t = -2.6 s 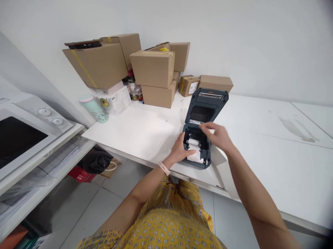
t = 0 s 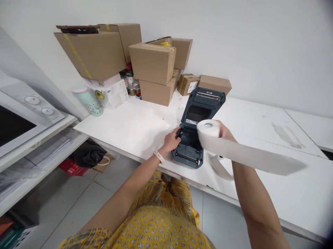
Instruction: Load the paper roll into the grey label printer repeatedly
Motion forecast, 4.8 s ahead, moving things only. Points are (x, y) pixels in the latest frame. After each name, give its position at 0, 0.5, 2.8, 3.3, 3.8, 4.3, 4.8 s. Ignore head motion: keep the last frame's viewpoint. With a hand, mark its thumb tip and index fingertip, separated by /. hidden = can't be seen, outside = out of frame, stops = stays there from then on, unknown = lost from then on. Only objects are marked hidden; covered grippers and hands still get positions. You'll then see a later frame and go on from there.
grey label printer: (191, 134) (193, 131) hidden (192, 139) (191, 142) (191, 139) (190, 142)
large white paper roll: (200, 140) (187, 136) (190, 140) hidden hidden hidden hidden

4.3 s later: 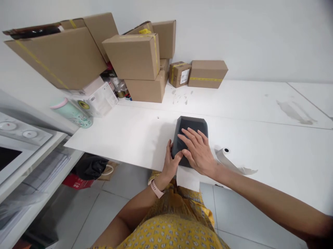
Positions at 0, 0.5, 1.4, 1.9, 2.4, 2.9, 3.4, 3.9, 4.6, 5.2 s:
grey label printer: (190, 140) (190, 143) (191, 142) (191, 142) (191, 146) (191, 143) (192, 139) (192, 142) (192, 143) (194, 137)
right hand: (183, 149)/(179, 135) (202, 142)/(205, 129) (199, 151)/(200, 141) (203, 153)/(208, 141) (210, 163)/(200, 152) (195, 160)/(193, 151) (187, 155)/(189, 152) (198, 165)/(211, 147) (201, 164)/(210, 149) (224, 120)/(224, 103)

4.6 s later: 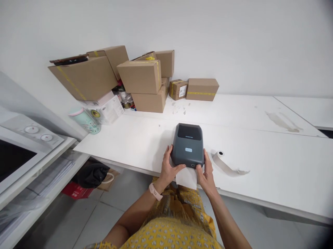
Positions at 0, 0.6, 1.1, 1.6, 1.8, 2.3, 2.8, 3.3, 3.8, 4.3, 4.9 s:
grey label printer: (188, 145) (190, 139) (189, 135) stops
large white paper roll: hidden (187, 142) (187, 142) (185, 141) (184, 140) (219, 134) (210, 142) stops
small white paper roll: (220, 155) (220, 155) (220, 155) (220, 155) (220, 155) (220, 155) (220, 155) (225, 156) (186, 144) stops
left hand: (184, 164)/(172, 146) (176, 139)/(173, 129) (177, 144)/(177, 136) (176, 144)/(177, 136) (176, 144)/(178, 136) (176, 144)/(177, 135) (176, 144)/(177, 135) (175, 144)/(177, 135) (176, 144)/(177, 136) stops
right hand: (197, 164)/(205, 150) (211, 124)/(211, 111) (204, 96)/(208, 94) (184, 146)/(182, 134) (185, 146)/(180, 131) (215, 136)/(219, 125) (215, 145)/(217, 136) (227, 157)/(219, 153) (185, 145)/(183, 141) (184, 151)/(180, 149) (183, 160)/(180, 152)

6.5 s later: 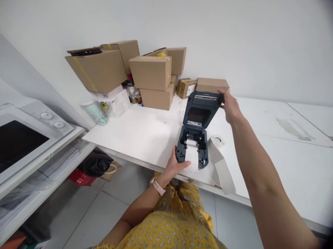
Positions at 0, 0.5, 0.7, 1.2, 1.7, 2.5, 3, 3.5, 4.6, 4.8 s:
grey label printer: (196, 135) (195, 142) (193, 144) (194, 143) (194, 143) (193, 143) (194, 143) (197, 141) (196, 134) (196, 134)
left hand: (190, 162)/(176, 145) (190, 164)/(179, 147) (189, 162)/(179, 147) (184, 150)/(179, 147) (183, 153)/(177, 148) (194, 166)/(190, 175) (179, 150)/(178, 143) (178, 129)/(179, 122) (184, 141)/(180, 138) (181, 140)/(181, 139)
right hand: (229, 89)/(220, 89) (210, 158)/(208, 147) (206, 165)/(202, 157) (204, 154)/(207, 146) (203, 155)/(209, 144) (202, 156)/(195, 148) (196, 153)/(194, 150) (217, 136)/(218, 121) (193, 141)/(189, 139) (192, 145)/(186, 141)

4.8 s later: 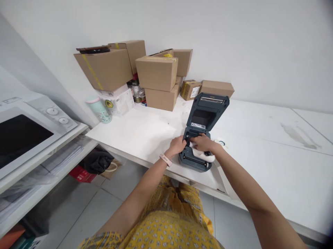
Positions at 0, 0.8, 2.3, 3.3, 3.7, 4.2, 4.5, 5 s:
large white paper roll: (221, 144) (221, 144) (199, 138) (196, 141) stops
small white paper roll: (195, 145) (236, 160) hidden (232, 160) stops
left hand: (185, 141)/(185, 141) (185, 141)/(185, 138) (184, 140)/(185, 138) (184, 140)/(185, 138) (184, 140)/(185, 138) (184, 140)/(185, 138) (191, 150)/(187, 141) (194, 160)/(189, 143)
right hand: (195, 147)/(189, 143) (231, 159)/(236, 156) (200, 144)/(198, 132) (190, 159)/(188, 149) (186, 159)/(187, 150) (188, 162)/(188, 152) (191, 164)/(188, 157) (226, 82)/(217, 92)

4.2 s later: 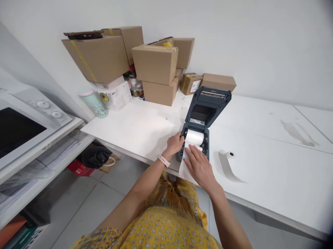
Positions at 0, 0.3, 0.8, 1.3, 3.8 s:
grey label printer: (198, 131) (198, 131) (198, 132) (197, 141) hidden
left hand: (182, 137)/(184, 134) (189, 147)/(185, 137) (191, 157)/(187, 140) (189, 160)/(179, 138) unknown
right hand: (185, 159)/(186, 149) (189, 161)/(186, 153) (229, 74)/(219, 85) (202, 155)/(197, 142) unknown

